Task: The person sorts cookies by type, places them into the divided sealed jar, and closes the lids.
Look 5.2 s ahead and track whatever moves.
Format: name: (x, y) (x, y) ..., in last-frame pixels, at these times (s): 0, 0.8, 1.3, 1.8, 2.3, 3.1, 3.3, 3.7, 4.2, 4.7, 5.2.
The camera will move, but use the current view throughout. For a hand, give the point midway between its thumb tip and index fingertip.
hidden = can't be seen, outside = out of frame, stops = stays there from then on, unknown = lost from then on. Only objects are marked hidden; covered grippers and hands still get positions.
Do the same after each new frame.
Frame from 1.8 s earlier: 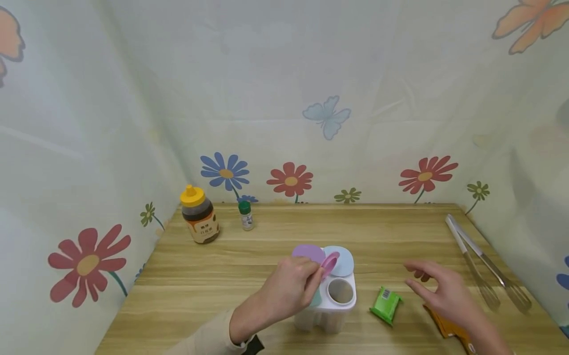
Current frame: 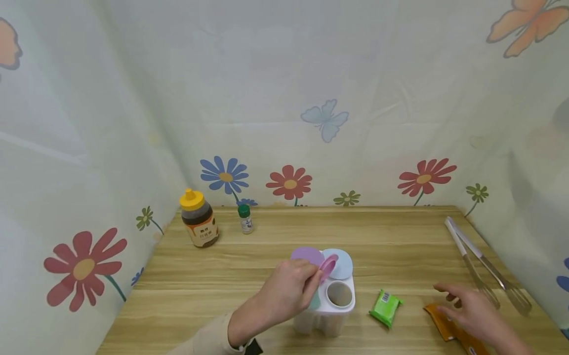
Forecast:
orange cookie packet: (441, 320) (440, 322) (440, 319) (433, 305) (428, 301) (416, 287) (412, 285) (405, 282) (399, 278) (385, 277) (370, 280)
right hand: (424, 294) (424, 311) (426, 311) (426, 300) (424, 295) (413, 281) (410, 278) (404, 275) (399, 272) (388, 272) (375, 275)

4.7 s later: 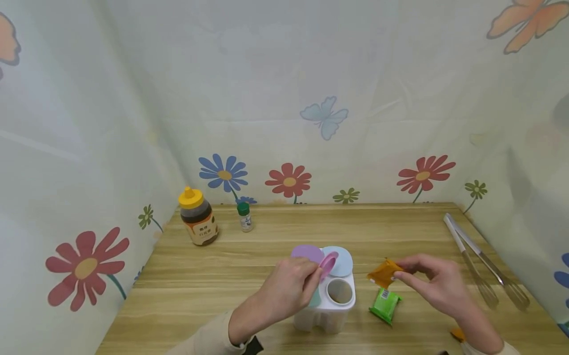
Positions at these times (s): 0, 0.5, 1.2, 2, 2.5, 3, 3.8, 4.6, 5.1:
orange cookie packet: (385, 274) (370, 277) (351, 279) (339, 289) (338, 292) (339, 300) stops
right hand: (387, 270) (375, 272) (356, 274) (336, 285) (339, 289) (341, 293) (352, 285) (392, 276) (421, 279)

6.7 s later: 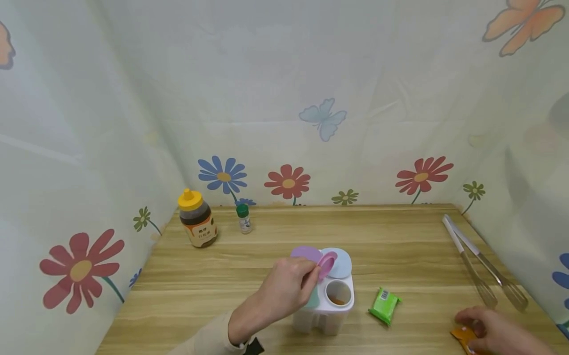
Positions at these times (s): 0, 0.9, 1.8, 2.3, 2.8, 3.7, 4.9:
orange cookie packet: (465, 339) (462, 341) (439, 320) (422, 304) (409, 296) (387, 281) (339, 289)
left hand: (312, 274) (312, 275) (312, 275) (318, 271) (317, 271) (321, 267) unknown
right hand: (449, 330) (445, 334) (426, 310) (416, 294) (406, 287) (387, 274) (341, 282)

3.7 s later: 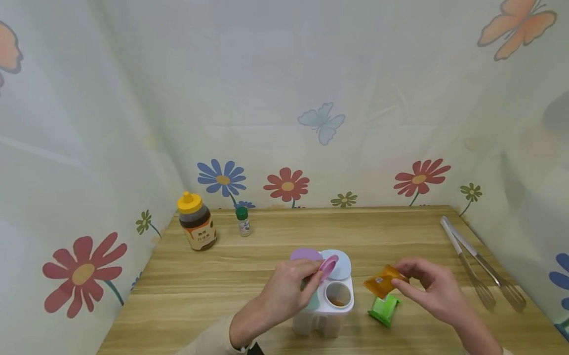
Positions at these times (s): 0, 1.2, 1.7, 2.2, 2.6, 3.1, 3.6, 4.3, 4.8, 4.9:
pink flip lid of the jar: (328, 266) hidden (328, 266) (330, 268) (332, 270) (335, 272) (338, 276) (341, 290) (341, 295) (341, 296)
orange cookie packet: (385, 282) (338, 290) (337, 294) (339, 302) (339, 302) (339, 302) (339, 302) hidden hidden hidden
right hand: (386, 275) (340, 284) (340, 293) (339, 309) (336, 298) (338, 284) stops

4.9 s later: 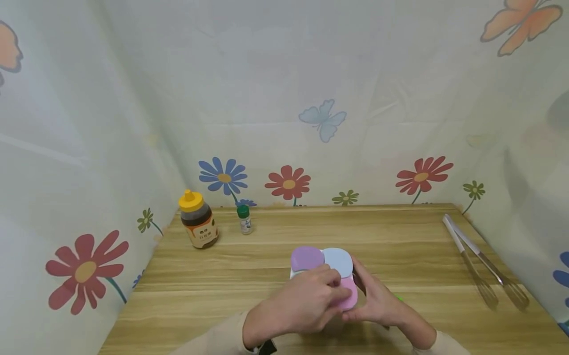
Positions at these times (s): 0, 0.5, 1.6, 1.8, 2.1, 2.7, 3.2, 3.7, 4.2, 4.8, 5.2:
divided jar with four pastel lids: (323, 294) (322, 294) (323, 290) (322, 289) (322, 290) (322, 289) (323, 289) (324, 288) (325, 286) (327, 283) (328, 282)
pink flip lid of the jar: (341, 294) (341, 294) (338, 293) (338, 293) (338, 293) (338, 293) (339, 292) (341, 290) (344, 287) (347, 280) (348, 277)
left hand: (339, 300) (335, 301) (308, 281) (301, 279) (294, 278) (295, 276) (298, 278) (302, 280) (303, 280) stops
right hand: (335, 279) (335, 279) (335, 278) (336, 278) (335, 278) (334, 279) (336, 279) (338, 277) (339, 274) (339, 268) (338, 266)

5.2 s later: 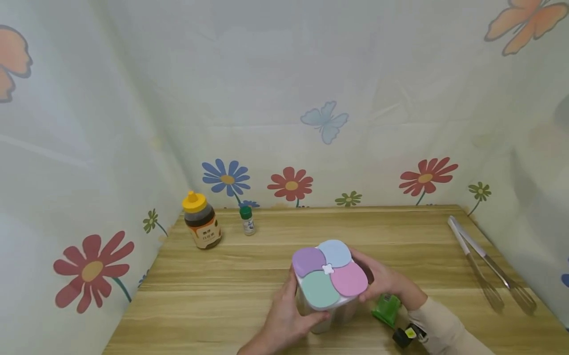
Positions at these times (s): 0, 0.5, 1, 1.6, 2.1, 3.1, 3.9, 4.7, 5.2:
pink flip lid of the jar: (349, 279) (350, 277) (349, 275) (347, 276) (347, 276) (346, 276) (348, 274) (350, 268) (351, 266)
left hand: (308, 281) (310, 281) (310, 282) (291, 278) (291, 267) (303, 263) (303, 269) (307, 274) (309, 276)

